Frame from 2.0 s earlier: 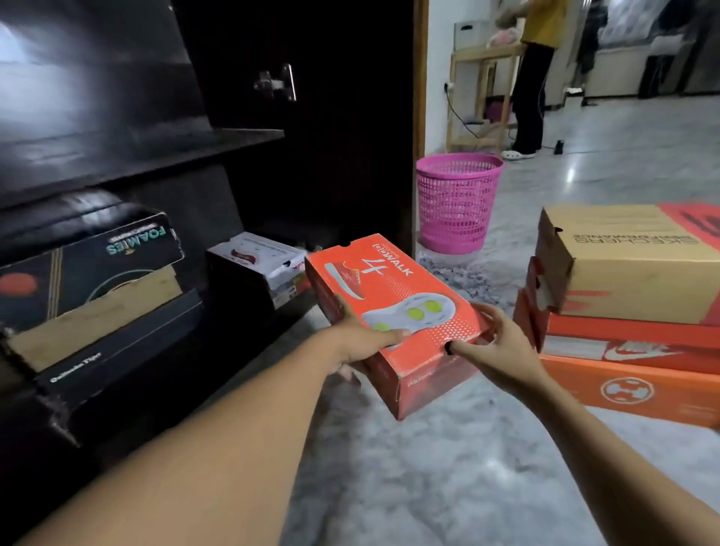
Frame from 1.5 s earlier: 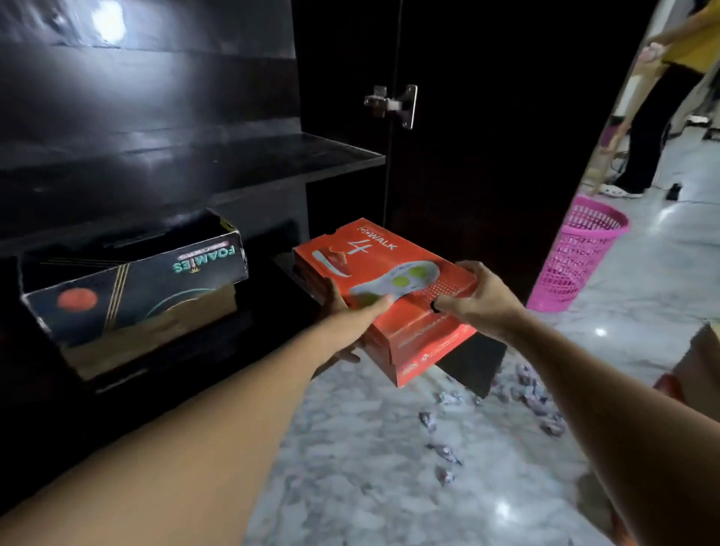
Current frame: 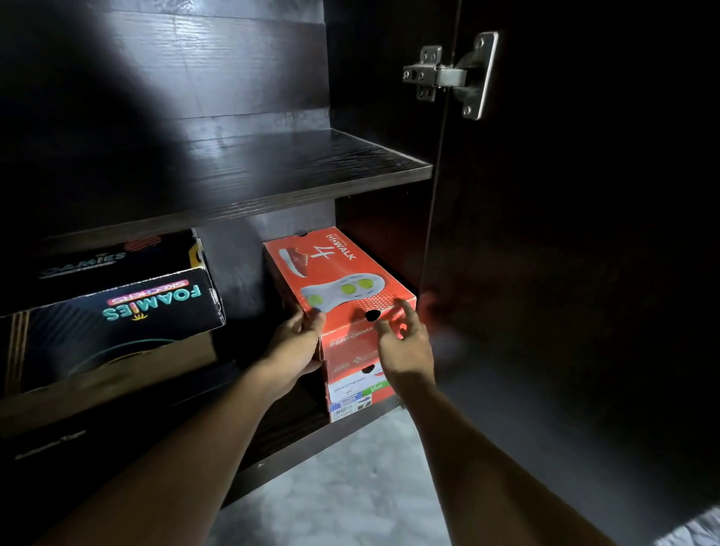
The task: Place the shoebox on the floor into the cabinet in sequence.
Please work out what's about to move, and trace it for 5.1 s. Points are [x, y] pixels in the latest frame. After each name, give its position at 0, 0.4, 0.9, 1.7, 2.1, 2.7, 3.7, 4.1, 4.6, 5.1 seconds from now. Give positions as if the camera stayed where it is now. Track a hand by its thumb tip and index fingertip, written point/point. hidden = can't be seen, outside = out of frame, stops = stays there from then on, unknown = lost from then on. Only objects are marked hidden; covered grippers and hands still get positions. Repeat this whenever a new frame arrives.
red GoWalk 4 shoebox: [338, 287] [336, 288] [341, 313] stops
left hand: [323, 316]/[321, 310] [325, 307]/[315, 310] [456, 402]/[454, 390] outside outside outside unknown
right hand: [370, 313]/[395, 298] [377, 304]/[394, 293] [512, 457]/[521, 415] unknown

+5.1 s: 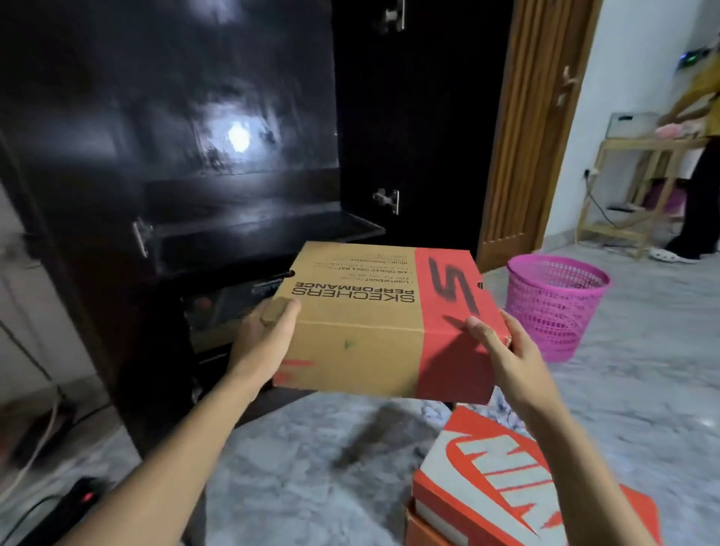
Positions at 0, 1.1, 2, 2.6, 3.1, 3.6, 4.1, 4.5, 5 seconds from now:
tan and red Skechers shoebox: [385, 317] [252, 221] [218, 201] [211, 217] stops
red Nike shoebox: [512, 484] [512, 484] [512, 484] [512, 484] [512, 484] [512, 484] [514, 491] [515, 491] [462, 389]
left hand: [295, 297]/[299, 307] [190, 214]/[179, 227] [200, 227]/[181, 207] [244, 224]/[246, 221] [385, 310]/[389, 304] [463, 454]/[451, 427] [442, 459]/[425, 440] [443, 470]/[439, 455] [398, 387]/[389, 362]
right hand: [465, 319]/[470, 307] [308, 213]/[315, 218] [247, 222]/[274, 207] [297, 242]/[312, 232] [412, 321]/[432, 309] [541, 500]/[576, 496] outside outside [525, 441]/[572, 437]

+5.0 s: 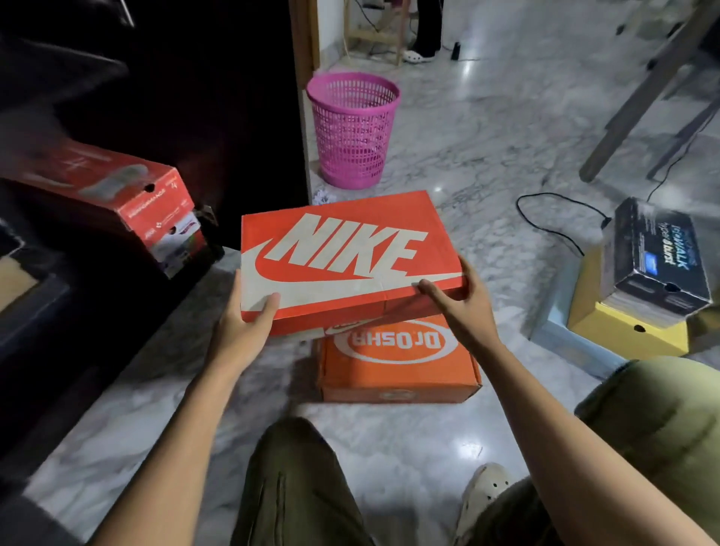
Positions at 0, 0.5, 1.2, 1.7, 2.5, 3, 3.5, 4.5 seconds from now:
red Nike shoebox: [351, 261] [122, 165] outside outside outside outside stops
orange Dr. Osha shoebox: [398, 358] [398, 358] [398, 358] [398, 358] [398, 358] [398, 358] [398, 358] [390, 327]
left hand: [279, 292]/[250, 267] outside unknown
right hand: [420, 280]/[445, 255] [261, 180]/[312, 140] outside outside outside outside [267, 234]/[275, 206] [434, 339]/[462, 324]

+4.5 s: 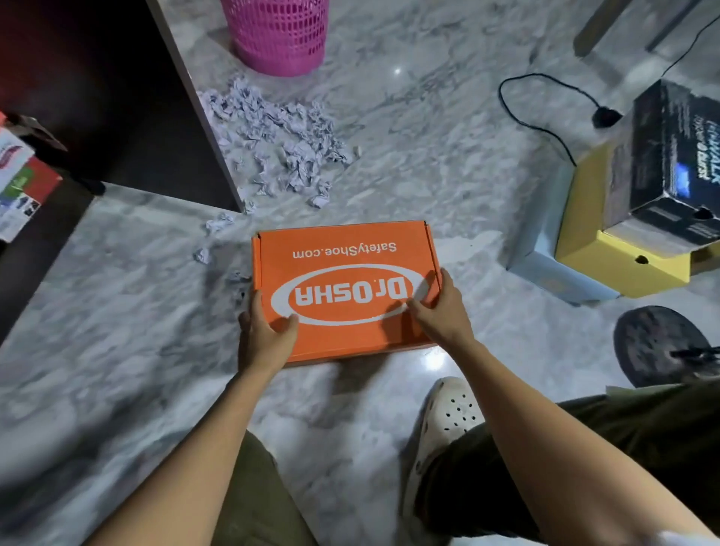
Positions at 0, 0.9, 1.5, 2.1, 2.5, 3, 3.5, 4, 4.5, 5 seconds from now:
orange Dr. Osha shoebox: [347, 290] [279, 299] hidden hidden hidden hidden hidden hidden hidden hidden
left hand: [297, 315]/[260, 286] [229, 326]/[167, 282] unknown
right hand: [404, 297]/[438, 270] [367, 324]/[399, 258] [60, 283]/[154, 63] unknown

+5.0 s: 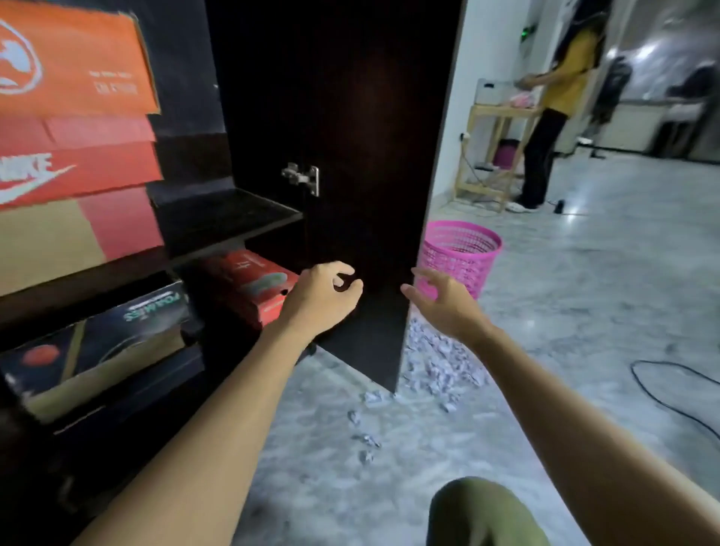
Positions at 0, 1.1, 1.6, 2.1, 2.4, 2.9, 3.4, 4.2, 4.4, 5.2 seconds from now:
black Skechers GoWalk shoebox: hidden outside outside outside outside [591, 469] [509, 453] [512, 470] [516, 474] [370, 309]
yellow Lace Lynelle shoebox: outside outside outside outside outside outside [508, 531] [479, 460] stops
left hand: [362, 280]/[357, 272] outside/[705, 542] outside/[697, 526] outside/[681, 529] outside/[630, 533] outside/[488, 524] outside/[426, 526] [479, 454]/[451, 425] [478, 459]/[461, 431] [364, 303]/[327, 270]
right hand: [402, 285]/[411, 269] outside outside outside outside outside outside [516, 492]/[532, 457] [515, 497]/[525, 467] [399, 317]/[403, 292]

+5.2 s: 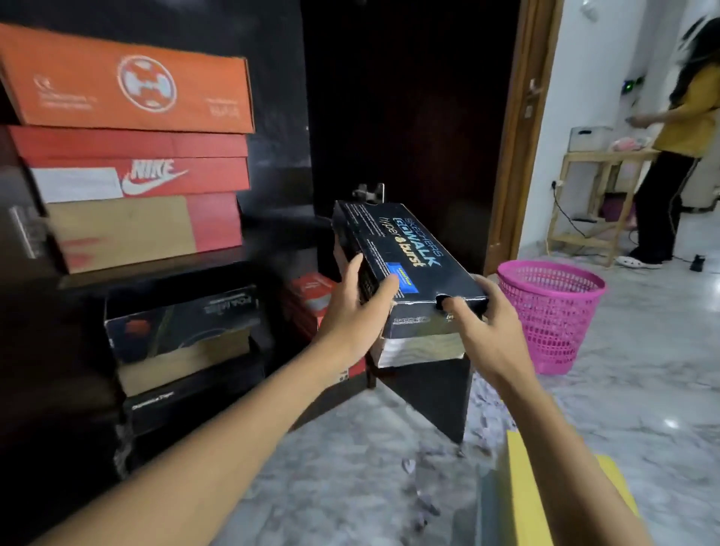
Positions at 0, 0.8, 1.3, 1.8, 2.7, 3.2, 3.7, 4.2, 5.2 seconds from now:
black Skechers GoWalk shoebox: [407, 276] [328, 200] [325, 193] [317, 193] [318, 208] stops
yellow Lace Lynelle shoebox: [551, 495] [551, 495] [551, 495] [551, 495] [551, 495] [551, 495] outside outside [426, 377]
left hand: [402, 272]/[371, 249] [323, 183]/[309, 183] [318, 196]/[312, 200] [320, 195]/[308, 201] [449, 324]/[451, 325] outside/[520, 502] outside outside [408, 388]/[364, 339]
right hand: [445, 300]/[453, 278] [349, 196]/[365, 191] [350, 204]/[355, 205] [340, 209]/[346, 200] [468, 338]/[476, 327] outside outside outside [452, 413]/[492, 370]

